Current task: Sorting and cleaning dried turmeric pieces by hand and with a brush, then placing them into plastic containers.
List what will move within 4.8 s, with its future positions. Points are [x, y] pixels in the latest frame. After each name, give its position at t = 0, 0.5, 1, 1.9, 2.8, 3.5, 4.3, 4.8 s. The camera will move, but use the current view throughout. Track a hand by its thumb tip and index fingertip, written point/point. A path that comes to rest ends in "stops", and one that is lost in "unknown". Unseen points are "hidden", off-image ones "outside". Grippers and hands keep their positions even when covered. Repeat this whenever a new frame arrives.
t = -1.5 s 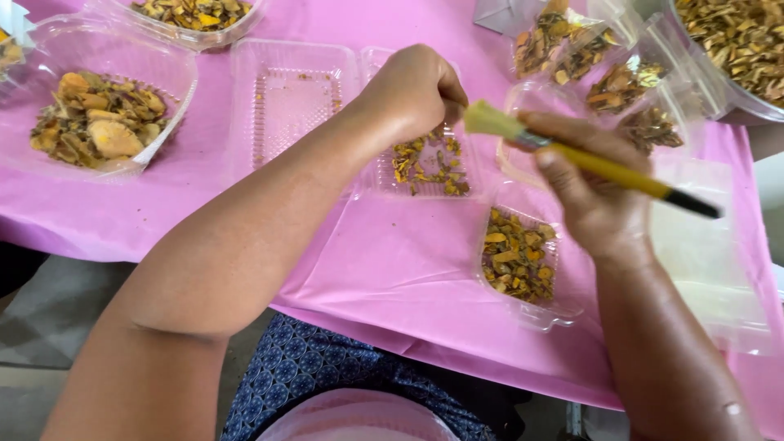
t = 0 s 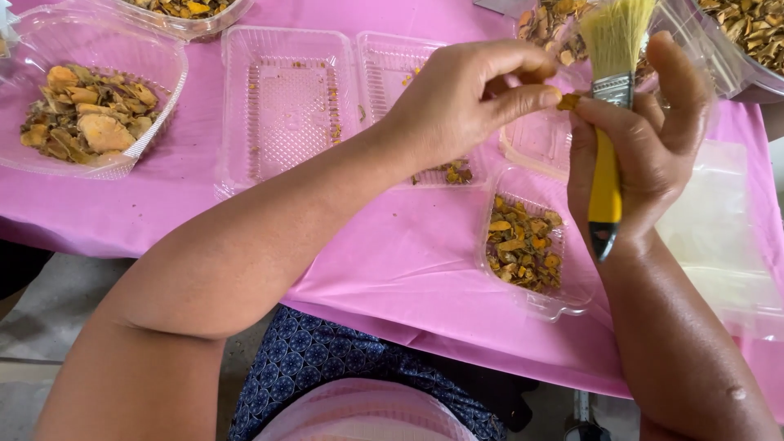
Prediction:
yellow-handled paintbrush: [609, 137] [624, 147] [686, 102] [652, 115] [627, 76] [574, 77] [571, 69] [631, 37]
small dried turmeric slice: [568, 102] [509, 85] [542, 127] hidden hidden hidden hidden hidden
long dried turmeric piece: hidden hidden hidden hidden [453, 69] [459, 31] [461, 26] [467, 39]
left hand: [552, 101]/[557, 78] [512, 81]/[513, 105] [518, 125]/[523, 142] [374, 137]/[404, 144] [456, 73]/[459, 68] [455, 35]/[458, 25] [458, 27]/[461, 17] [472, 41]/[470, 34]
right hand: [573, 106]/[577, 109] [579, 128]/[575, 105] [651, 73]/[645, 65] [610, 89]/[607, 85] [596, 51]/[577, 53] [529, 51]/[518, 72] [519, 58]/[518, 72] outside/[586, 13]

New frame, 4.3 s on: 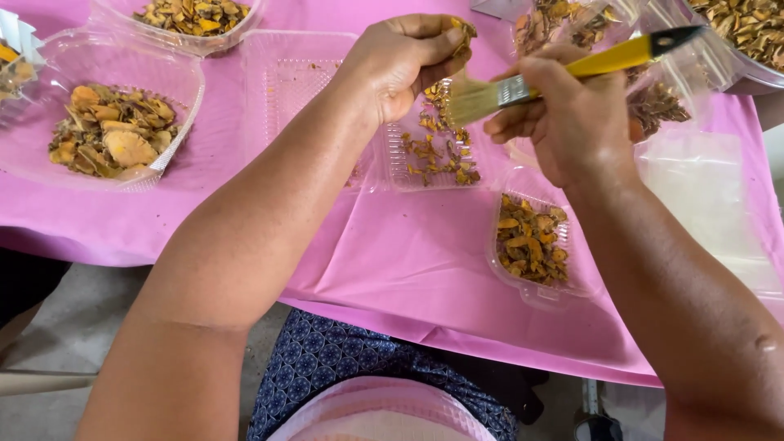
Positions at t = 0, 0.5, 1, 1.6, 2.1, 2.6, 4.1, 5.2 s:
yellow-handled paintbrush: [570, 74] [625, 43] [602, 44] [677, 79] [677, 104] [675, 105] [667, 110] [666, 109]
long dried turmeric piece: [463, 34] [469, 47] [468, 32] [488, 70] hidden hidden hidden hidden
left hand: [460, 35]/[462, 26] [474, 49]/[472, 42] [468, 38]/[467, 26] [483, 77]/[489, 73] [503, 216]/[508, 233] [568, 194]/[542, 189] [421, 156]/[441, 164] [429, 170]/[447, 177]
right hand: [520, 64]/[520, 77] [594, 9]/[583, 22] [558, 34]/[552, 37] [635, 62]/[636, 63] [655, 80]/[660, 92] [644, 83]/[640, 89] [639, 90]/[633, 93] [639, 87]/[632, 91]

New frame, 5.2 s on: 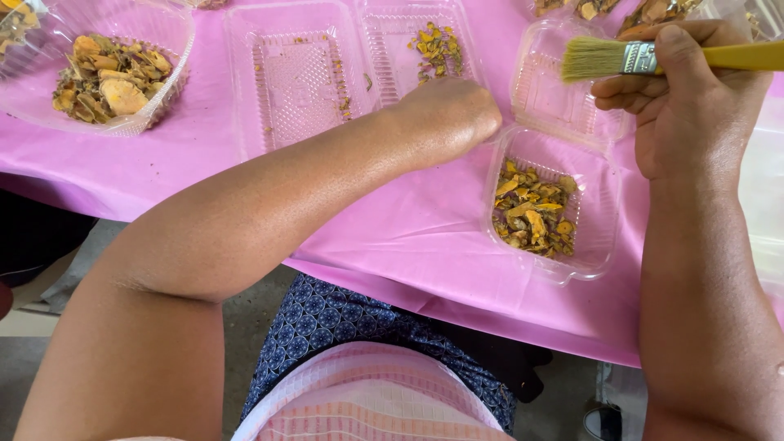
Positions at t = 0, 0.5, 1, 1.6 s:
yellow-handled paintbrush: [697, 58] [698, 58] [698, 57] outside
left hand: [433, 134]/[450, 141] [456, 132]/[465, 149] [454, 118]/[467, 125] [500, 0]/outside
right hand: [667, 31]/[657, 38] [666, 31]/[664, 40] [666, 31]/[664, 38] outside

